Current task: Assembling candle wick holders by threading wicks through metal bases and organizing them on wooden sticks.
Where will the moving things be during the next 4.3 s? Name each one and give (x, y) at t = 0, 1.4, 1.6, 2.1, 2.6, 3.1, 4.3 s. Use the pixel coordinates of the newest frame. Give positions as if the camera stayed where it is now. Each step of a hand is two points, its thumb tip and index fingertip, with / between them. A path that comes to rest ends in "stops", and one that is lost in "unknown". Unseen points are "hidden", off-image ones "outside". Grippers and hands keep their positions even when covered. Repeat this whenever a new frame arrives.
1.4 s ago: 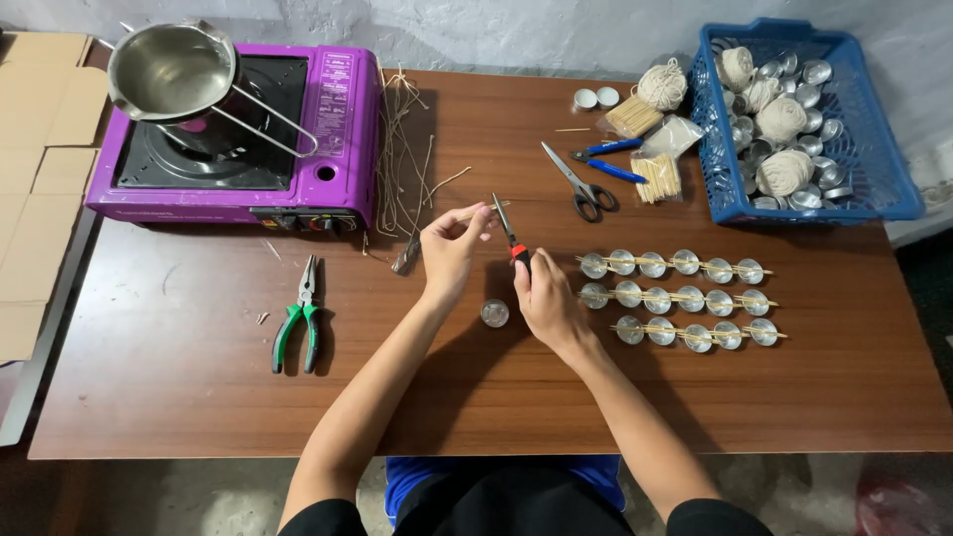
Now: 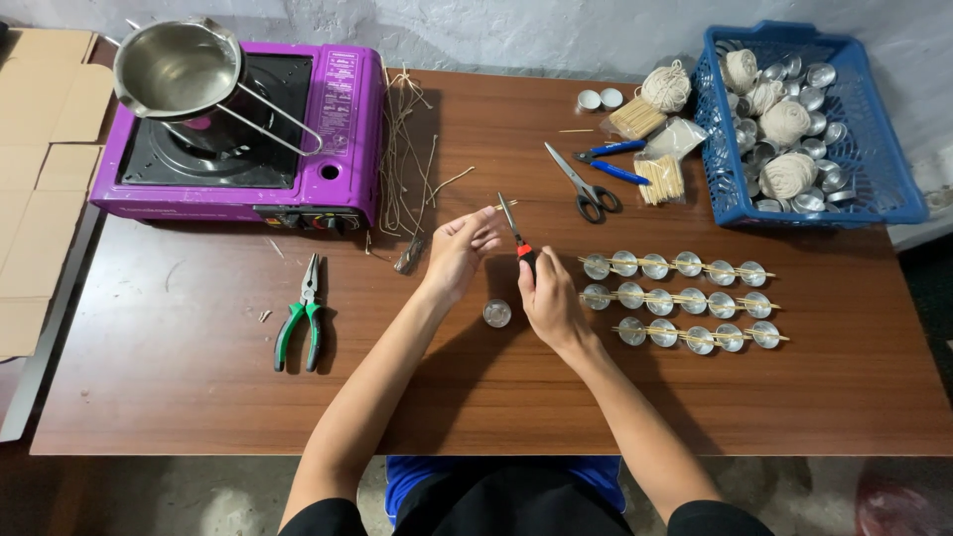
red and black needle-nose pliers: (523, 247) (518, 250) (517, 249) (538, 207) (530, 195) stops
small wooden stick: (502, 205) (498, 211) (496, 209) (468, 201) (467, 207) (472, 205) (475, 213)
left hand: (491, 214)/(493, 213) (496, 212)/(493, 212) (494, 212)/(490, 208) (467, 201)/(467, 192) (470, 205)/(469, 191) (474, 205)/(475, 199) (473, 206)/(473, 201)
right hand: (521, 264)/(529, 268) (519, 265)/(526, 274) (518, 265)/(524, 273) (535, 220)/(550, 226) (525, 213)/(543, 212) (609, 180)/(613, 143) (615, 155)/(605, 153)

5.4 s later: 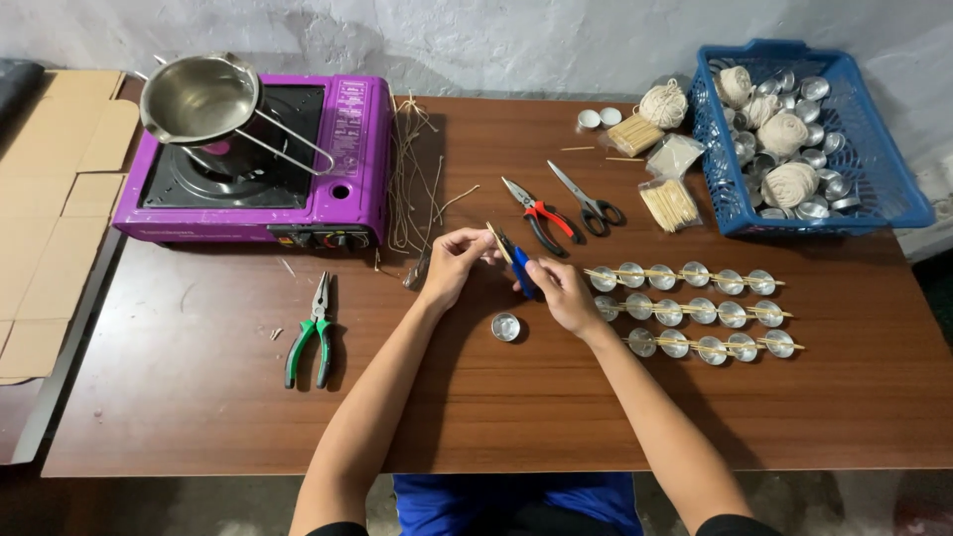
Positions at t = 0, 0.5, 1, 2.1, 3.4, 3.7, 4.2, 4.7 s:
blue-handled wire cutters: (520, 265) (518, 264) (521, 264) (525, 263) (612, 172) (602, 174) (610, 177) (610, 177)
small wooden stick: (497, 241) (496, 240) (499, 239) (502, 239) (491, 239) (497, 244) (510, 242) (520, 277)
left hand: (493, 235)/(494, 231) (494, 234)/(496, 228) (496, 234)/(496, 228) (499, 232)/(499, 228) (485, 228)/(491, 230) (487, 232)/(491, 228) (498, 243)/(494, 240) (469, 214)/(468, 197)
right hand: (520, 260)/(522, 295) (522, 262)/(517, 292) (525, 268)/(514, 278) (516, 273)/(521, 250) (601, 188)/(619, 162) (588, 190)/(609, 166) (528, 242)/(527, 225) (527, 277)/(524, 267)

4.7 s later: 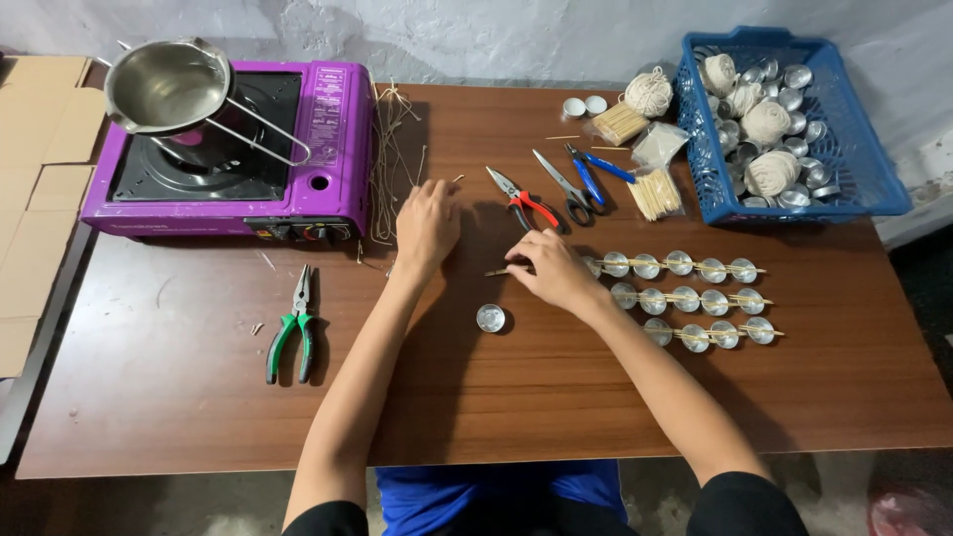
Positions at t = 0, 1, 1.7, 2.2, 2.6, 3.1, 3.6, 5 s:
black-handled scissors: (570, 191) (569, 186) (516, 217) (515, 223) (510, 227) (512, 230) (511, 234) (575, 182)
length of waxed wick string: (450, 183) (470, 172) (474, 171) (476, 174) (475, 179) (475, 184) (478, 193) hidden
left hand: (453, 207)/(453, 190) (472, 171)/(462, 161) (489, 176)/(474, 164) (491, 181)/(474, 169) (492, 189)/(474, 178) (492, 192)/(474, 181) (491, 197)/(475, 186) (450, 209)/(444, 199)
right hand: (513, 271)/(510, 260) (584, 210)/(575, 184) (506, 240)/(511, 242) (504, 236)/(513, 250) (496, 242)/(506, 255) (500, 237)/(508, 256) (496, 249)/(501, 254) (582, 206)/(585, 189)

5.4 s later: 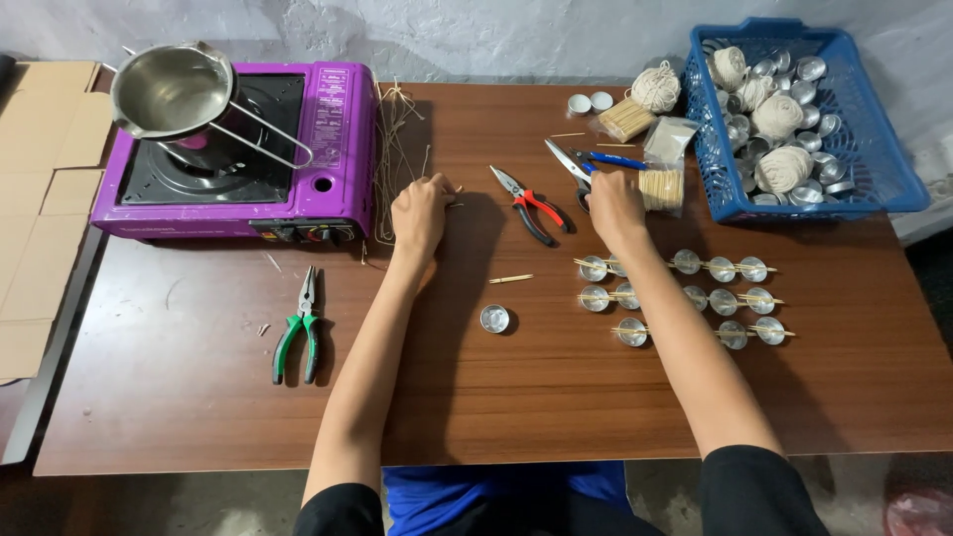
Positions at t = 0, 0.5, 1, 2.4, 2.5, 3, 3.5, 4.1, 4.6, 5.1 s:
small wooden stick: (512, 278) (512, 278) (507, 265) (529, 250) (529, 250) (527, 255) (523, 263) (519, 268) stops
left hand: (452, 200)/(446, 196) (457, 200)/(448, 195) (487, 225)/(489, 224) (510, 257)/(502, 253) (508, 257)/(501, 254) (491, 248)/(498, 235) (492, 251)/(501, 243) (512, 270)/(504, 249) (504, 259)/(503, 253) (511, 262)/(509, 257)
right hand: (589, 201)/(599, 191) (519, 265)/(515, 258) (514, 280)/(514, 269) (522, 251)/(533, 255) (523, 253)/(535, 256) (523, 257)/(532, 257) (514, 264)/(525, 265) (507, 272)/(518, 270) (506, 270)/(510, 264) (512, 267)/(515, 256)

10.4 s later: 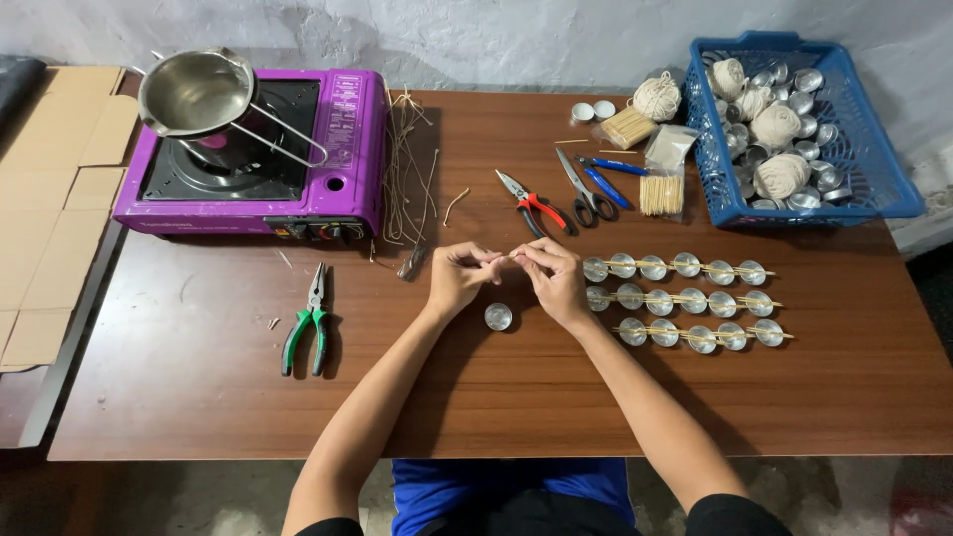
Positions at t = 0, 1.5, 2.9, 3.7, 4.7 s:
small wooden stick: (508, 259) (499, 314) (509, 319) (591, 329) (598, 333)
short cut piece of wick: (509, 259) (499, 316) (509, 318) (589, 328) (598, 333)
aluminium tealight cup: (499, 316) (499, 316) (509, 318) (590, 328) (599, 333)
left hand: (508, 262)/(500, 258) (481, 323)/(481, 310) (477, 341)/(477, 304) stops
right hand: (515, 254)/(509, 251) (520, 317)/(516, 318) (510, 335)/(514, 304) (591, 344)/(592, 319) (599, 353)/(605, 321)

